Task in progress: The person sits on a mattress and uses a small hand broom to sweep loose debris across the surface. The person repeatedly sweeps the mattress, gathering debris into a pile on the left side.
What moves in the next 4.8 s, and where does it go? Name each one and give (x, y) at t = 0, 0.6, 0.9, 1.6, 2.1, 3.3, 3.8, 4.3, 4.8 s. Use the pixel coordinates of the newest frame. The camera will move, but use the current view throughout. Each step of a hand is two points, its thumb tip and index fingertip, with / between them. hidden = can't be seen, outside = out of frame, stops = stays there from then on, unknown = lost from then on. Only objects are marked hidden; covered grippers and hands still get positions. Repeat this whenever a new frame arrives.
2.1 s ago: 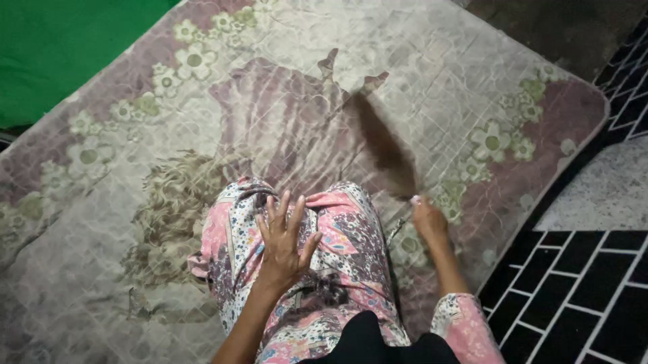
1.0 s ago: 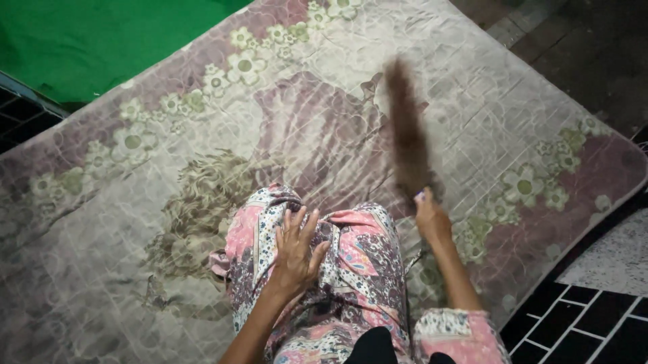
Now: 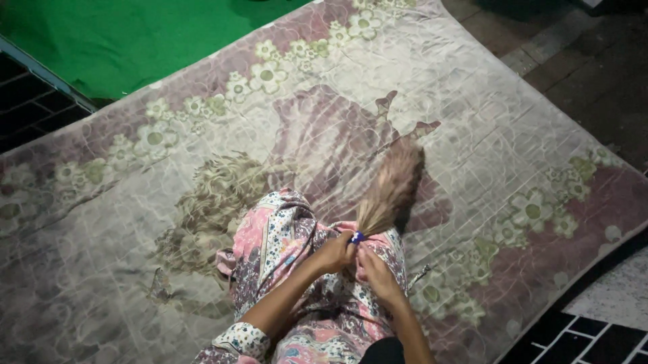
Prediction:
small brown hand broom: (388, 197) (362, 147) (265, 95) (349, 109) (292, 113) (223, 220) (242, 208) (269, 184) (286, 168)
left hand: (356, 245)/(358, 246) (310, 192)/(317, 173) (268, 143)/(257, 129) (308, 155)/(318, 146) (276, 167)/(271, 151) (187, 282)/(183, 266) (205, 260)/(201, 242) (228, 224)/(225, 203) (249, 205)/(241, 184)
right hand: (363, 252)/(358, 242) (405, 252)/(419, 228) (408, 246)/(420, 223) (402, 235)/(415, 209) (402, 251)/(414, 223) (383, 265)/(386, 232) (368, 267)/(371, 233) (365, 271)/(367, 238) (367, 264)/(368, 233)

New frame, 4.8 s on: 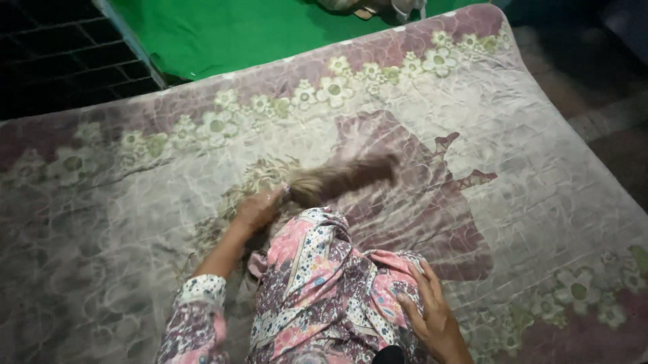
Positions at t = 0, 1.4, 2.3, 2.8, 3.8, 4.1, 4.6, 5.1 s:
small brown hand broom: (332, 179) (413, 181) (444, 131) (465, 120) (228, 120) (285, 189) (262, 226) (222, 238)
left hand: (288, 206)/(285, 183) (349, 203)/(363, 186) (406, 181)/(409, 160) (435, 165)/(433, 151) (239, 171)/(227, 159) (236, 226)/(236, 210) (211, 276)/(209, 256) (169, 296)/(169, 281)
right hand: (402, 298)/(409, 266) (418, 305)/(427, 276) (445, 312)/(453, 289) (444, 303)/(452, 279) (426, 305)/(434, 275) (411, 297)/(417, 266) (397, 298)/(402, 265) (395, 306)/(392, 273)

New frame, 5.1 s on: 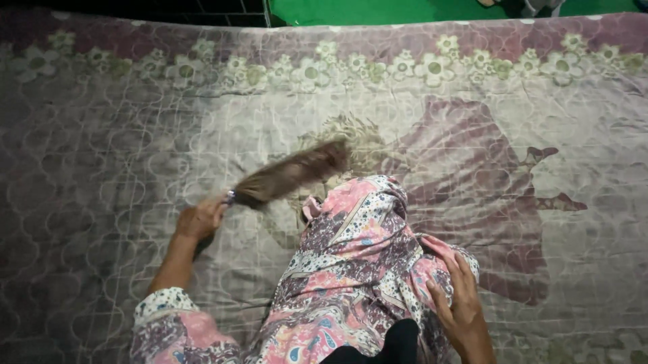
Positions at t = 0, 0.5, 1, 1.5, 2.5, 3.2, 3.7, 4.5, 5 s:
small brown hand broom: (281, 177) (312, 166) (375, 169) (414, 177) (482, 252) (503, 149) (438, 96) (440, 160) (425, 152)
left hand: (225, 209)/(229, 197) (257, 194)/(261, 176) (317, 181)/(324, 164) (349, 173)/(364, 156) (423, 213)/(445, 208) (448, 174)/(451, 163) (404, 128)/(400, 119) (365, 164)/(382, 150) (354, 163)/(367, 151)
right hand: (433, 285)/(441, 254) (432, 289)/(445, 261) (442, 291)/(465, 266) (450, 292)/(470, 269) (472, 309)/(498, 290) (479, 313)/(502, 294) (475, 308)/(496, 289) (456, 290)/(479, 267) (444, 295)/(465, 270)

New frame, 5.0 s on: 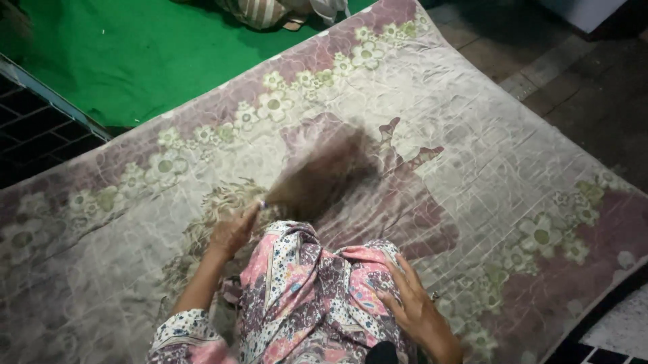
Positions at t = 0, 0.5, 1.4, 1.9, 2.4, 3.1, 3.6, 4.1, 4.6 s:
small brown hand broom: (309, 174) (296, 148) (385, 210) (389, 214) (374, 205) (421, 146) (442, 146) (491, 207) (490, 225)
left hand: (254, 219)/(259, 202) (283, 212)/(279, 199) (337, 276)/(327, 244) (355, 284)/(347, 249) (340, 281)/(333, 248) (332, 263)/(326, 236) (333, 249)/(329, 222) (347, 271)/(344, 242) (351, 293)/(349, 260)
right hand: (381, 295)/(385, 261) (369, 290)/(371, 262) (420, 255)/(421, 240) (426, 261)/(430, 248) (414, 242)/(417, 234) (418, 190)/(422, 188) (436, 192)/(438, 194) (472, 254)/(473, 252) (473, 280)/(479, 273)

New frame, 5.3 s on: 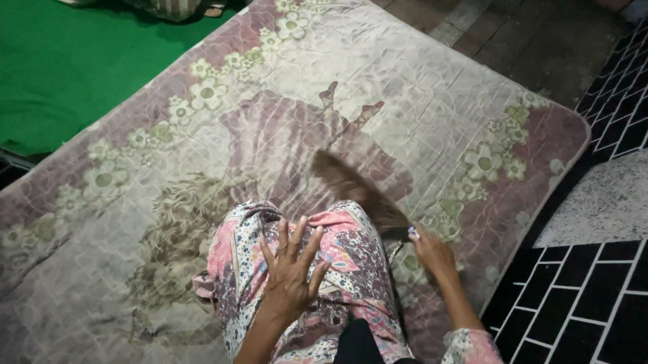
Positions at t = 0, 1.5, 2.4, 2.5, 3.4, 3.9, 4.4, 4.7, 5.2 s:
small brown hand broom: (370, 199) (305, 143) (359, 164) (386, 162) (398, 213) (430, 207) (436, 195) (516, 199) (466, 164)
left hand: (328, 263)/(323, 229) (309, 229)/(298, 199) (310, 230)/(300, 201) (311, 233)/(301, 202) (322, 260)/(315, 225) (325, 258)/(317, 223) (330, 258)/(323, 223) (331, 258)/(323, 223) (334, 249)/(328, 215)
right hand: (412, 237)/(413, 222) (348, 171)/(351, 158) (397, 203)/(398, 187) (417, 209)/(419, 196) (424, 273)/(428, 255) (438, 275)/(443, 258) (449, 258)/(456, 245) (488, 229)/(485, 234) (455, 208)/(458, 204)

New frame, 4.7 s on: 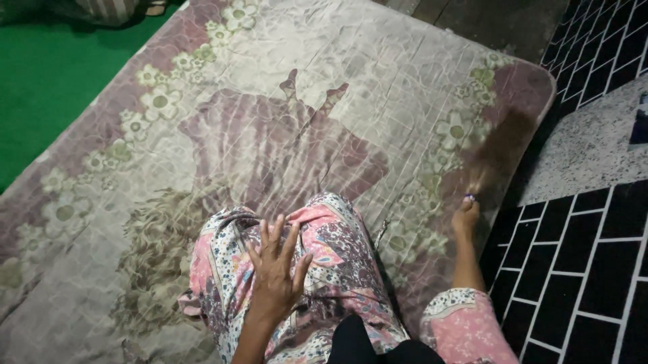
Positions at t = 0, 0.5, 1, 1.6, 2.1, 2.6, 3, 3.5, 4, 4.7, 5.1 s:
small brown hand broom: (493, 162) (440, 134) (442, 95) (371, 67) (306, 64) (300, 70) (411, 100) (474, 143) (519, 182) (425, 190) (427, 155)
left hand: (311, 257)/(298, 222) (313, 248)/(302, 213) (308, 234)/(295, 203) (290, 214)/(274, 184) (275, 217)/(258, 191) (262, 223)/(243, 200) (273, 228)/(255, 201) (295, 240)/(283, 210) (312, 256)/(302, 223) (316, 262)/(309, 230) (314, 263)/(304, 230)
right hand: (469, 196)/(468, 201) (435, 180)/(438, 175) (430, 133)/(428, 135) (376, 128)/(379, 123) (327, 121)/(332, 113) (321, 123)/(324, 117) (400, 147)/(400, 152) (449, 184)/(449, 190) (482, 216)/(480, 218) (449, 243)/(453, 236) (439, 219)/(444, 204)

